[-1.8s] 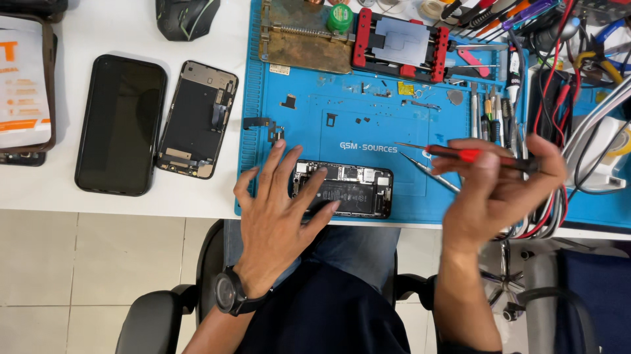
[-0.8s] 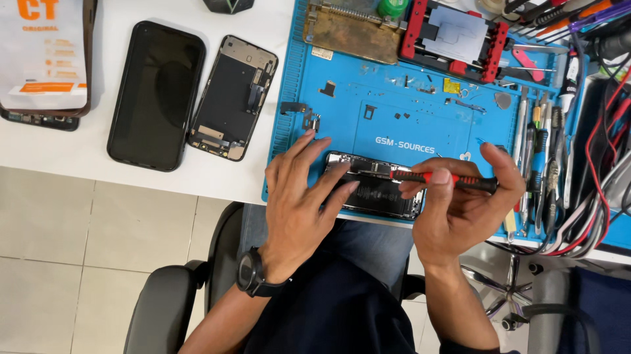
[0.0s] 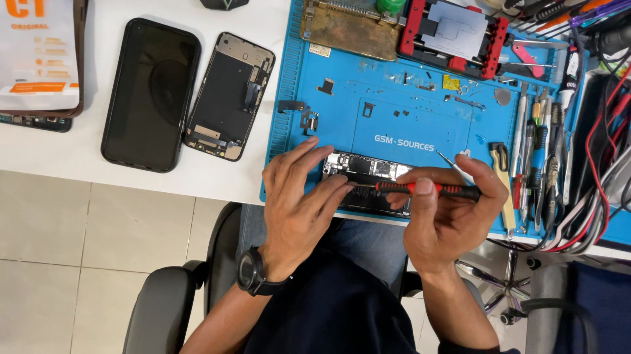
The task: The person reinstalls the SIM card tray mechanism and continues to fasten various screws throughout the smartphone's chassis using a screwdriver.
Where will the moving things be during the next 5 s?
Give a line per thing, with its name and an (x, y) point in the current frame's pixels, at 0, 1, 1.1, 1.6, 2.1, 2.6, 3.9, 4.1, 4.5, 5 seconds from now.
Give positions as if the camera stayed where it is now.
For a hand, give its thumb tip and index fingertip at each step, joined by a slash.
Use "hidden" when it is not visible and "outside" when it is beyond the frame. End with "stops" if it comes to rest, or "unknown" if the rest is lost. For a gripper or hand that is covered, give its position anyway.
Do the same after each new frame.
red and black precision screwdriver: (416, 189) (416, 172) (414, 164) (406, 157) (406, 171) (399, 182) stops
left hand: (351, 182)/(344, 180) (343, 186)/(336, 178) (343, 187)/(336, 180) (345, 186)/(334, 181) (350, 187)/(336, 174) stops
right hand: (428, 179)/(460, 166) (421, 159)/(459, 142) (416, 150)/(454, 133) (404, 142)/(442, 122) (411, 162)/(446, 148) (396, 179)/(433, 169) (412, 172)/(441, 166) (413, 174)/(444, 166) (414, 176)/(444, 168) (406, 176)/(436, 168)

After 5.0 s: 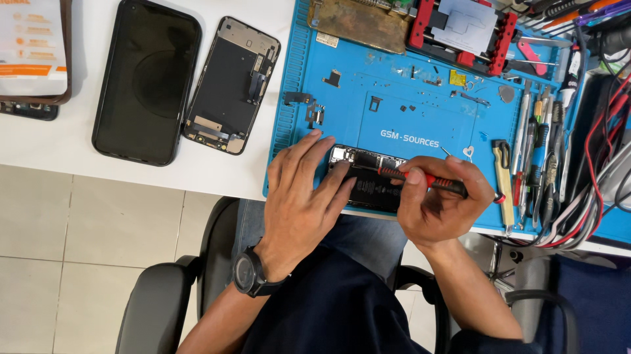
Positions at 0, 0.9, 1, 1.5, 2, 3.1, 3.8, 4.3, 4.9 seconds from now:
red and black precision screwdriver: (414, 177) (409, 176) (409, 176) (409, 175) (409, 175) (408, 174) (403, 170) (390, 164) (385, 171)
right hand: (418, 173)/(450, 165) (407, 170)/(437, 162) (407, 170)/(438, 162) (409, 171)/(440, 161) (406, 170)/(436, 162) (403, 169)/(432, 158) (394, 162)/(424, 149) (380, 166)/(409, 128) (371, 175)/(390, 157)

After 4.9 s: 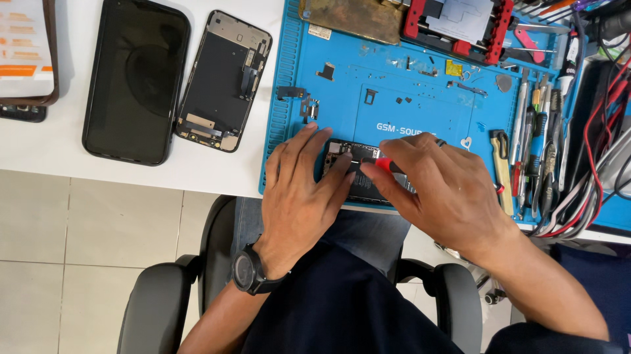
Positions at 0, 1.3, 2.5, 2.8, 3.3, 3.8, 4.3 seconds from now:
right hand: (369, 169)/(388, 150) (371, 163)/(377, 148) (365, 160)/(361, 141) (372, 163)/(353, 139) (366, 155)/(360, 141) (364, 163)/(366, 144) (379, 174)/(352, 137)

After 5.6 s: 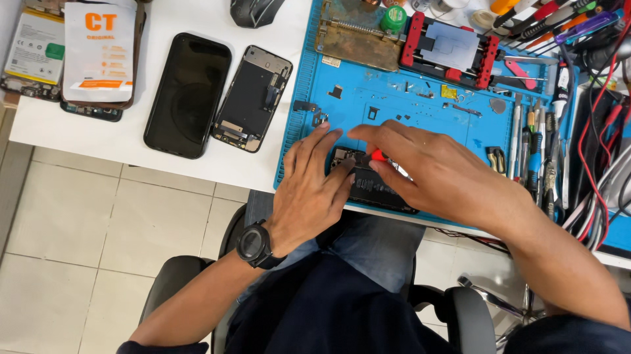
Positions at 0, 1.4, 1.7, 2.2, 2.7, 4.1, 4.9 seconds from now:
red and black precision screwdriver: (378, 155) (405, 154) (402, 154) (386, 160) (371, 155) (459, 140) (463, 155)
left hand: (350, 175)/(350, 164) (357, 173)/(352, 158) (356, 172)/(351, 157) (356, 173)/(351, 160) (357, 172)/(349, 158) (438, 280)/(429, 275) unknown
right hand: (377, 166)/(352, 137) (395, 153)/(427, 119) (392, 154)/(422, 120) (371, 165)/(382, 134) (366, 160)/(356, 130) (460, 134)/(502, 111) (461, 153)/(510, 132)

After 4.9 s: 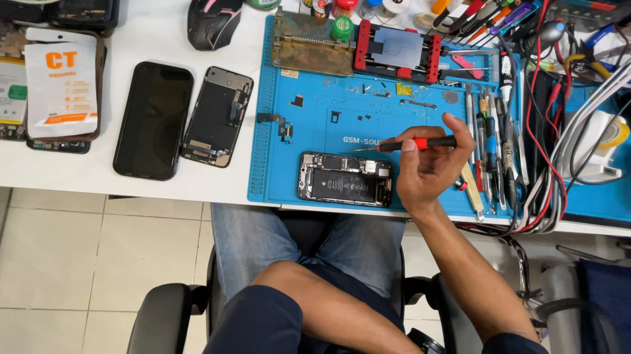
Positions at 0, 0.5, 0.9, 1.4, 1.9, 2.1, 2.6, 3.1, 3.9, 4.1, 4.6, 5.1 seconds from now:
red and black precision screwdriver: (410, 145) (400, 155) (390, 156) (384, 156) (388, 159) (387, 160) (386, 161) (385, 161) (389, 147) stops
right hand: (408, 143)/(447, 119) (396, 152)/(431, 129) (386, 158)/(417, 136) (385, 154)/(409, 138) (386, 161)/(415, 141) (385, 162)/(414, 144) (384, 165)/(415, 146) (384, 165)/(415, 147) (382, 146)/(415, 125) stops

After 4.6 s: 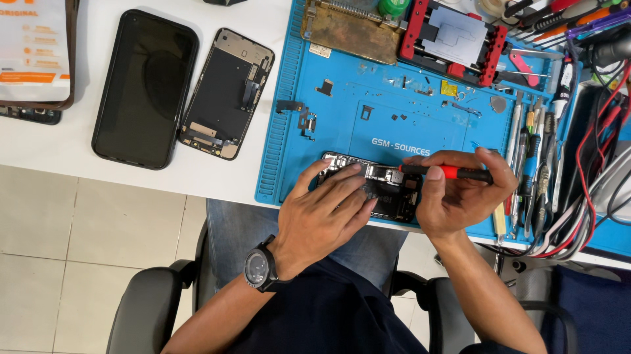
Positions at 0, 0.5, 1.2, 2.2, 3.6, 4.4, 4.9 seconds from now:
red and black precision screwdriver: (441, 171) (440, 172) (435, 173) (433, 173) (428, 168) stops
right hand: (434, 167)/(480, 150) (431, 167)/(477, 152) (428, 172)/(472, 155) (426, 170)/(466, 153) (413, 167)/(450, 145) (413, 166)/(448, 141) (415, 165)/(451, 140)

